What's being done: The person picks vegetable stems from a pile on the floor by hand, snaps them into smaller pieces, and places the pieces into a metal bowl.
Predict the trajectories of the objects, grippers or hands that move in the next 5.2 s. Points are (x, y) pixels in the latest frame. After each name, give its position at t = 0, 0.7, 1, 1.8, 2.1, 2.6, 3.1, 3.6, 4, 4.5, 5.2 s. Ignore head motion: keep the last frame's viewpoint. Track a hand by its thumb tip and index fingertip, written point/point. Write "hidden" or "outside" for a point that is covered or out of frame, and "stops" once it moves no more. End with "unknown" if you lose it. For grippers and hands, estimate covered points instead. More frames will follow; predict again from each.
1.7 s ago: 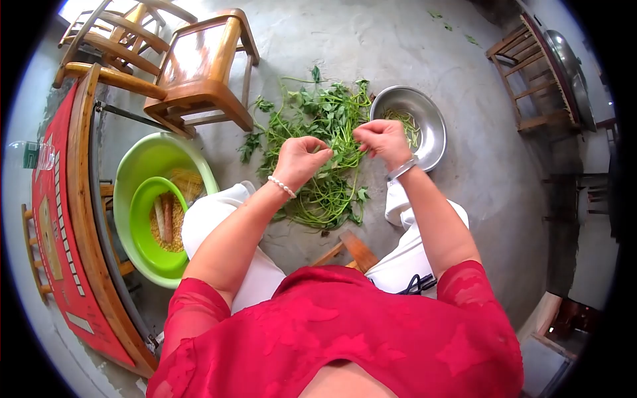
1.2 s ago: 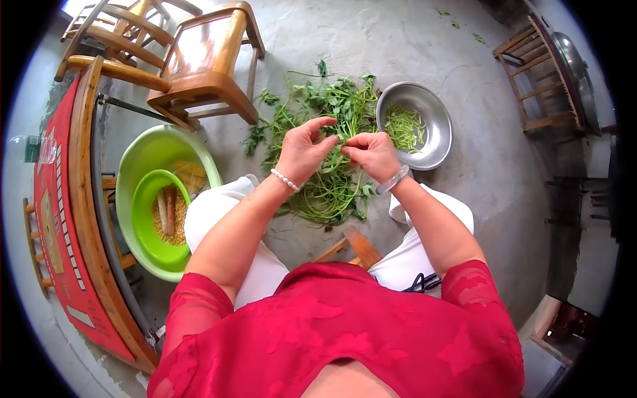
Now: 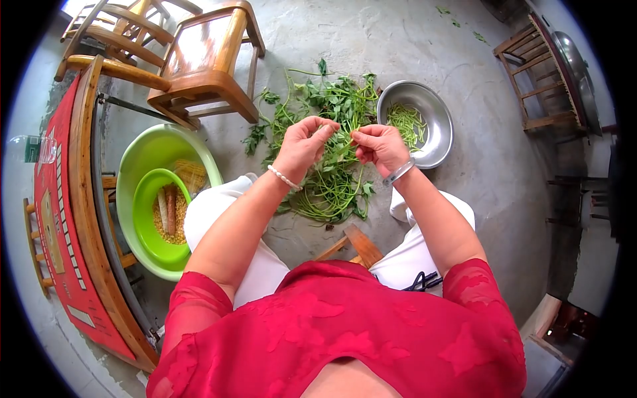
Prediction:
thin green vegetable stem: (348, 137) (372, 118) (351, 135) (343, 145) (348, 142) (356, 139) (347, 134) (342, 140) (341, 147) (351, 138) (373, 124)
left hand: (331, 126)/(334, 132) (293, 110)/(290, 110) (331, 143)/(330, 136) (331, 147)/(330, 142) (337, 151)/(335, 148) (339, 152)/(335, 150) (335, 145)/(330, 143) (334, 139)/(332, 138) (340, 141)/(338, 142) (332, 136)/(329, 140) (329, 129)/(329, 133)
right hand: (356, 132)/(354, 135) (392, 108)/(389, 110) (372, 117)/(370, 121) (356, 146)/(357, 144) (357, 134)/(356, 136) (412, 97)/(410, 100) (362, 131)/(360, 129) (350, 145)/(351, 143) (344, 155)/(345, 153) (354, 136)/(352, 138) (376, 123)/(376, 122)

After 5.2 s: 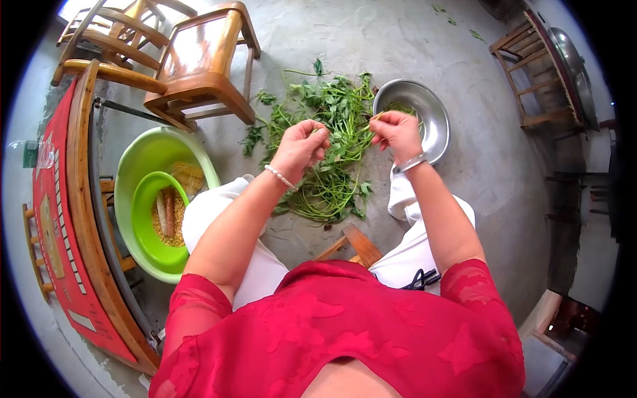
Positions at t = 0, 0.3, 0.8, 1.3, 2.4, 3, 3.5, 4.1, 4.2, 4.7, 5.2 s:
long leafy vine: hidden hidden hidden hidden (348, 138) (356, 151) (333, 142) (358, 153) (362, 160) hidden hidden
long green leaf stalk: hidden hidden hidden hidden hidden hidden hidden (287, 120) (296, 127) (335, 142) (374, 123)
left hand: (325, 129)/(325, 133) (321, 128)/(322, 131) (296, 113)/(306, 121) (283, 105)/(289, 122) (275, 119)/(277, 129) (331, 179)/(335, 171) (324, 155)/(323, 149) (284, 119)/(280, 116) (296, 120)/(295, 120) (340, 145)/(338, 151) (327, 160)/(324, 164)
right hand: (373, 122)/(372, 122) (437, 106)/(440, 99) (384, 128)/(381, 123) (374, 162)/(372, 162) (342, 149)/(345, 150) (350, 107)/(342, 113) (331, 153)/(333, 155) (350, 140)/(352, 144) (356, 126)/(361, 117) (338, 134)/(334, 134) (430, 86)/(425, 91)

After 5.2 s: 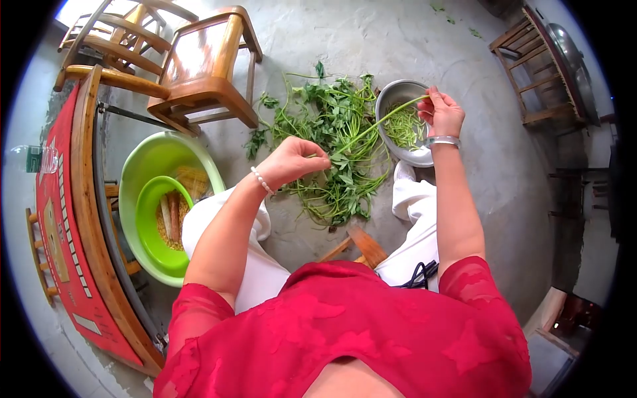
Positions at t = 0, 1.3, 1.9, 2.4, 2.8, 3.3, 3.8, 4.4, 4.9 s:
long green leaf stalk: (376, 124) (331, 157) (333, 148) (333, 149) (335, 150) (356, 132) (391, 103) (380, 110) (394, 110)
left hand: (331, 162)/(328, 166) (325, 158)/(325, 154) (321, 148)/(321, 150) (325, 145)/(325, 147) (333, 148)/(331, 153) (328, 154)/(326, 156) (281, 130)/(282, 131) (238, 105)/(240, 124) (208, 105)/(210, 112)
right hand: (431, 87)/(426, 92) (337, 160)/(335, 156) (342, 152)/(342, 145) (340, 153)/(339, 148) (337, 155)/(334, 152) (376, 112)/(373, 113) (442, 90)/(439, 89) (423, 94)/(419, 94) (438, 92)/(435, 91)

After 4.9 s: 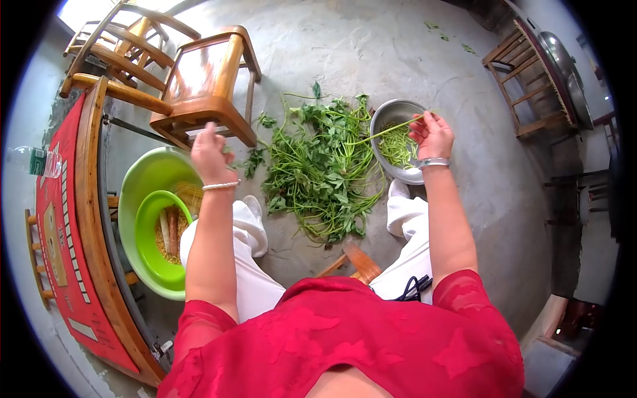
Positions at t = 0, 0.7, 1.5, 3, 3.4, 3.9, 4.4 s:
long green leaf stalk: (386, 130) (343, 158) (337, 169) (335, 157) (336, 162) (334, 167) (335, 162)
left hand: (211, 125)/(213, 132) (331, 170)/(329, 167) (322, 173)/(319, 170) (325, 166)/(321, 163) (330, 170)/(327, 167) (329, 166)/(327, 164) (327, 161)/(328, 163)
right hand: (428, 112)/(425, 111) (358, 140)/(356, 141) (353, 166)/(352, 163) (346, 153)/(345, 151) (340, 163)/(338, 163) (337, 174)/(335, 170) (340, 164)/(338, 161)

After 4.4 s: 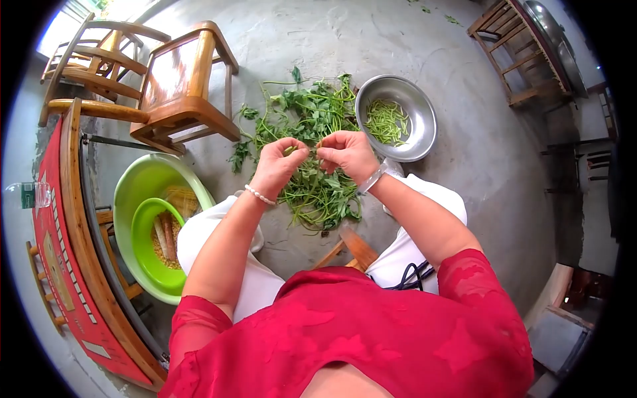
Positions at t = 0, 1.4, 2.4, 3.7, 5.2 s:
long green leaf stalk: (315, 149) (329, 138) (319, 160) (317, 155) (323, 149)
left hand: (306, 150)/(307, 151) (306, 158)/(304, 152) (309, 172)/(306, 171) (313, 163)/(310, 160) (298, 139)/(299, 145)
right hand: (319, 152)/(317, 149) (345, 117)/(344, 116) (325, 154)/(324, 157) (321, 155)/(321, 154) (331, 136)/(328, 138)

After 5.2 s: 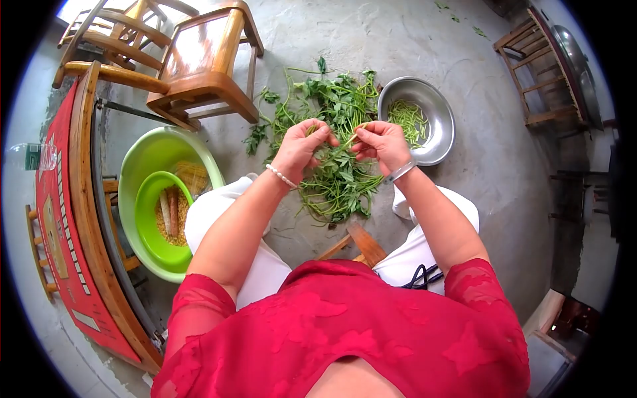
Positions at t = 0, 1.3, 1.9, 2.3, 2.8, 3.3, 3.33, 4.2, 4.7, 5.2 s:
long green leaf stalk: (350, 140) (357, 125) (349, 138) (355, 140) (336, 153) (345, 148) (344, 149) (339, 141) (356, 133) (372, 123)
left hand: (327, 126)/(328, 133) (335, 153)/(332, 146) (333, 156)/(332, 149) (342, 159)/(339, 152) (340, 159)/(334, 152) (340, 157)/(336, 152) (341, 159)/(336, 153) (339, 139)/(337, 143) (336, 135)/(336, 138) (334, 139)/(332, 143)
right hand: (359, 129)/(356, 130) (379, 114)/(378, 108) (364, 133)/(364, 134) (369, 123)/(365, 124) (446, 98)/(453, 88) (351, 137)/(350, 136) (351, 138)/(349, 136) (346, 148)/(344, 144) (363, 127)/(362, 126) (381, 114)/(380, 113)

